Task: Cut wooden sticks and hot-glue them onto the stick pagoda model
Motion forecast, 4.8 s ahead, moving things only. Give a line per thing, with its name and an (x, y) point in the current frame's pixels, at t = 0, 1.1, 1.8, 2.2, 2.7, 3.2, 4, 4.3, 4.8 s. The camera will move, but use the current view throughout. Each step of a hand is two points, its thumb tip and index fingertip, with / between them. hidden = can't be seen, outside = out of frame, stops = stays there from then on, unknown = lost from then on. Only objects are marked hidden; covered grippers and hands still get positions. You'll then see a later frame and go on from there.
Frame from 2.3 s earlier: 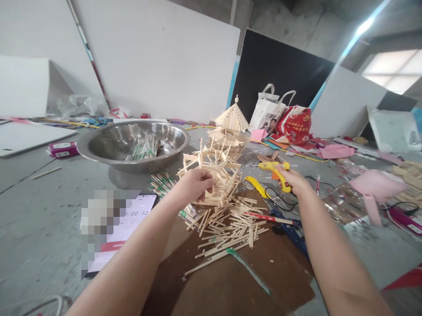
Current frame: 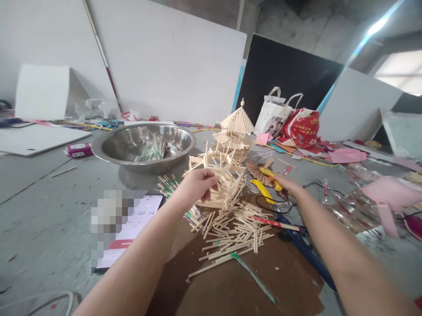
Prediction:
short wooden stick: hidden (225, 172) (227, 182) stops
left hand: (220, 179)/(216, 185) (221, 176)/(220, 185) (234, 193)/(227, 191) (236, 193)/(227, 190) (235, 192)/(227, 190) (233, 190)/(226, 189) (224, 188)/(223, 192) stops
right hand: (272, 177)/(274, 180) (232, 179)/(237, 181) (228, 184)/(235, 185) (226, 184)/(235, 185) (225, 183)/(235, 184) (224, 183)/(233, 185) (227, 182)/(238, 188) stops

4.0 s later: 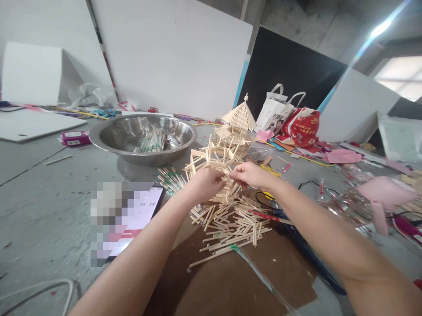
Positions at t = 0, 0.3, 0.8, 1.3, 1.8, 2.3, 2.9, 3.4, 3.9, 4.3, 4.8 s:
left hand: (226, 182)/(224, 186) (227, 183)/(228, 185) (227, 184)/(226, 186) (224, 182)/(226, 178) (216, 181)/(219, 183) (194, 171)/(204, 169) (182, 165)/(188, 156) (212, 170)/(216, 169) (221, 185)/(222, 185) (218, 188)/(223, 184) (216, 181)/(218, 180)
right hand: (229, 177)/(239, 183) (229, 177)/(240, 183) (229, 176)/(240, 182) (239, 184)/(236, 180) (249, 176)/(246, 163) (241, 176)/(236, 170) (229, 181)/(228, 175) (233, 184)/(231, 176) (236, 184)/(232, 177) (236, 186)/(233, 179) (235, 189)/(230, 183)

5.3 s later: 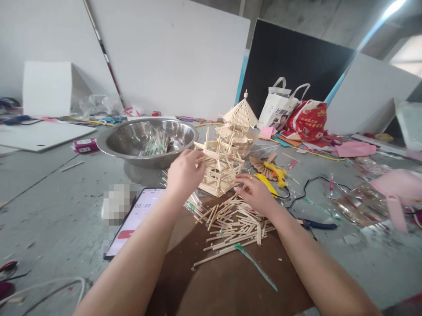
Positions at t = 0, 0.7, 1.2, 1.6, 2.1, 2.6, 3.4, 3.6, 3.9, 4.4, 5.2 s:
left hand: (201, 164)/(204, 159) (192, 159)/(191, 161) (191, 159)/(191, 161) (191, 159)/(190, 160) (191, 159)/(191, 161) (192, 159)/(192, 162) (192, 157)/(191, 160) (183, 151)/(184, 152) (209, 164)/(211, 166) (219, 177)/(224, 180) (231, 192)/(241, 183)
right hand: (237, 189)/(233, 184) (237, 189)/(233, 186) (237, 189)/(233, 186) (237, 189)/(233, 186) (237, 189)/(233, 186) (238, 188)/(234, 185) (238, 188)/(235, 186) (240, 186)/(236, 183) (241, 190)/(238, 191) (236, 195)/(235, 190) (242, 185)/(239, 171)

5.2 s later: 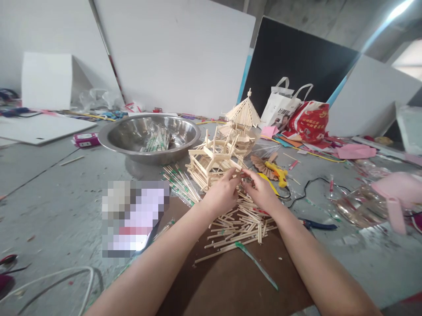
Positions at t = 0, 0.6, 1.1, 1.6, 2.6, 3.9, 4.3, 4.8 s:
hexagonal wooden stick pagoda frame: (216, 167) (216, 163) (217, 163) (217, 162) (220, 164) (217, 165) (210, 168) (208, 167)
left hand: (233, 191)/(243, 182) (226, 179)/(235, 177) (223, 178)/(233, 175) (223, 178)/(232, 176) (233, 173)/(223, 180) (244, 187)/(238, 193) (230, 195)/(219, 198) (222, 194)/(211, 202)
right hand: (244, 183)/(241, 170) (252, 199)/(250, 201) (242, 205)/(240, 206) (235, 213)/(233, 213) (252, 178)/(250, 171) (243, 182)/(241, 170) (239, 187)/(233, 183) (233, 195)/(227, 192)

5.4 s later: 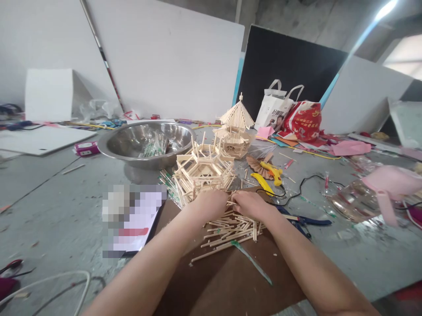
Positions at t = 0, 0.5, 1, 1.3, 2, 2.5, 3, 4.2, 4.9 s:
short wooden stick: hidden (231, 196) (234, 185) (235, 182) (222, 176) (219, 171) (219, 171) (220, 189) (218, 213)
left hand: (222, 204)/(223, 206) (229, 198)/(228, 200) (229, 185)/(230, 185) (225, 179)/(225, 185) (216, 172)/(215, 166) (217, 186)/(219, 171) (217, 187)/(220, 171) (223, 182)/(223, 188) (220, 212)/(219, 212)
right hand: (237, 207)/(235, 206) (235, 197)/(234, 201) (241, 189)/(239, 191) (245, 181)/(240, 181) (226, 179)/(230, 183) (219, 173)/(227, 176) (219, 174)/(226, 176) (228, 205)/(227, 206) (221, 216)/(218, 216)

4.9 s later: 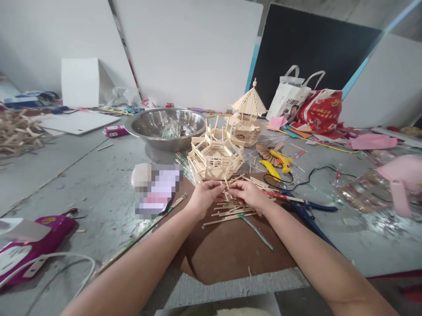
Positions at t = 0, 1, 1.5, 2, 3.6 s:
short wooden stick: (226, 187) (223, 190) (223, 189) (214, 184) (212, 186)
left hand: (227, 186)/(226, 187) (225, 184)/(221, 186) (226, 184)/(225, 186) (219, 178)/(217, 180) (215, 177)/(211, 177)
right hand: (228, 191)/(225, 192) (226, 197)/(220, 193) (226, 197)/(220, 193) (235, 189)/(231, 185) unknown

